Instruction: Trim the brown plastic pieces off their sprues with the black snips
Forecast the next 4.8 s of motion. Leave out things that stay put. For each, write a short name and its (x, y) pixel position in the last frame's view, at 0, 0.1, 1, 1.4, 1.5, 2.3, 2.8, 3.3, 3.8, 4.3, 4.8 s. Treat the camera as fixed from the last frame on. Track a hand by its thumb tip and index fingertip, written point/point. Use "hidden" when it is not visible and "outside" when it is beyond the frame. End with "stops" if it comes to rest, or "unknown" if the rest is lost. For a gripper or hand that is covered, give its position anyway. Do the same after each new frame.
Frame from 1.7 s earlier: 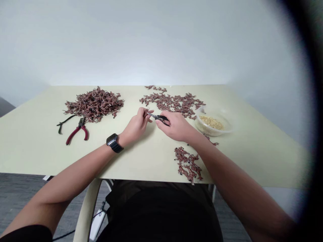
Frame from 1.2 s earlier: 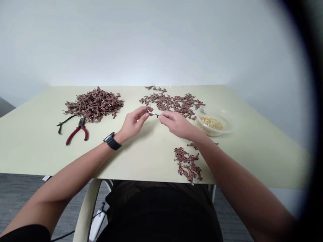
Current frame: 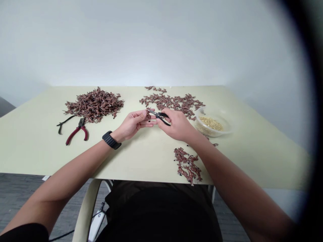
small brown plastic piece: (148, 115) (148, 115) (147, 112) (148, 113) (147, 112) (148, 114) (148, 114) (143, 109) (147, 114) (148, 114) (145, 110)
left hand: (148, 113)/(155, 112) (147, 113)/(154, 112) (146, 111)/(152, 111) (148, 113)/(153, 113) (149, 114)/(153, 111) (147, 112)/(152, 112) (148, 113)/(153, 116) (144, 111)/(147, 104) (147, 112)/(152, 118) (148, 115)/(153, 117) (146, 111)/(150, 109)
right hand: (158, 120)/(166, 121) (158, 121)/(166, 121) (157, 119)/(162, 119) (154, 120)/(161, 122) (153, 120)/(161, 123) (156, 120)/(161, 120) (156, 121)/(162, 120) (155, 117)/(158, 125) (157, 121)/(161, 120) stops

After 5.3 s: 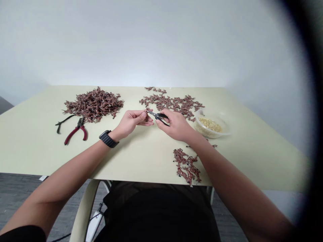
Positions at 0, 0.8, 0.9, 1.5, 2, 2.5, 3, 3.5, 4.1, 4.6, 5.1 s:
left hand: (147, 114)/(151, 119) (151, 117)/(152, 116) (150, 117)/(150, 114) (149, 114)/(149, 116) (147, 115)/(151, 113) (147, 115)/(148, 116) (149, 115)/(149, 121) (148, 113)/(152, 113) (148, 115)/(151, 115) (149, 115)/(152, 113) (149, 114)/(151, 117)

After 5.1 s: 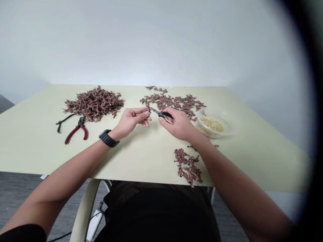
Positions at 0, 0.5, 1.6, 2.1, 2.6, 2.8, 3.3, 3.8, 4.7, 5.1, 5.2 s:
black-handled snips: (163, 114) (163, 115) (163, 121) (164, 124) (163, 124) (166, 128) stops
small brown plastic piece: hidden hidden hidden hidden hidden hidden (164, 111) (156, 121) (162, 117) (161, 116) (160, 114)
small brown plastic piece: hidden hidden hidden hidden hidden hidden (146, 101) (146, 101) (148, 100) (154, 110) (157, 115)
right hand: (160, 119)/(167, 120) (160, 120)/(165, 120) (162, 127)/(166, 123) (162, 126)/(165, 121) (162, 123)/(163, 117) (168, 116)/(168, 112) (165, 115)/(163, 116) (155, 121)/(156, 121) (159, 117)/(160, 121) (161, 115)/(160, 119) (160, 114)/(160, 118)

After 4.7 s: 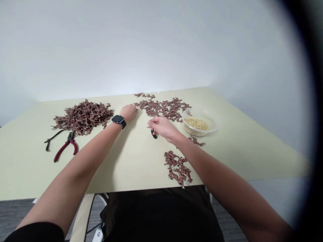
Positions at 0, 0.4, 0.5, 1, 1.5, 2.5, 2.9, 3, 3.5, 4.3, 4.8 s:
small brown plastic piece: (137, 108) (142, 117) (144, 121) (143, 124) stops
left hand: (136, 110)/(135, 112) (142, 118)/(140, 124) (144, 123)/(142, 130) (145, 127)/(143, 133) stops

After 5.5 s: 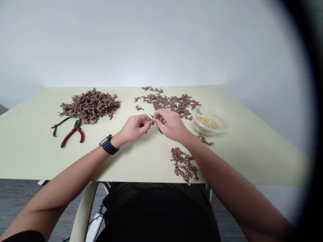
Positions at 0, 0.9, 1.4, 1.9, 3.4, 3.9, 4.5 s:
left hand: (153, 122)/(149, 129) (153, 119)/(152, 126) (154, 122)/(151, 127) (152, 121)/(151, 124) stops
right hand: (155, 119)/(155, 121) (155, 119)/(153, 114) (158, 115)/(159, 115) (200, 121)/(200, 120) (203, 118)/(204, 118) (200, 117)/(208, 119) (201, 116)/(204, 119)

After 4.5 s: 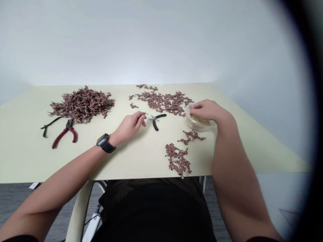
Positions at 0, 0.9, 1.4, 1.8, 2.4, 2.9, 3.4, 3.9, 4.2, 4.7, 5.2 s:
left hand: (145, 116)/(146, 121) (150, 118)/(149, 122) stops
right hand: (194, 113)/(196, 116) (151, 119)/(152, 122) (151, 120)/(152, 123) (152, 121)/(152, 124) (151, 118)/(150, 121) (151, 119)/(152, 123) (151, 120)/(152, 123) (151, 120)/(151, 123) (151, 120)/(151, 123) (149, 118)/(150, 120) (150, 117)/(150, 120)

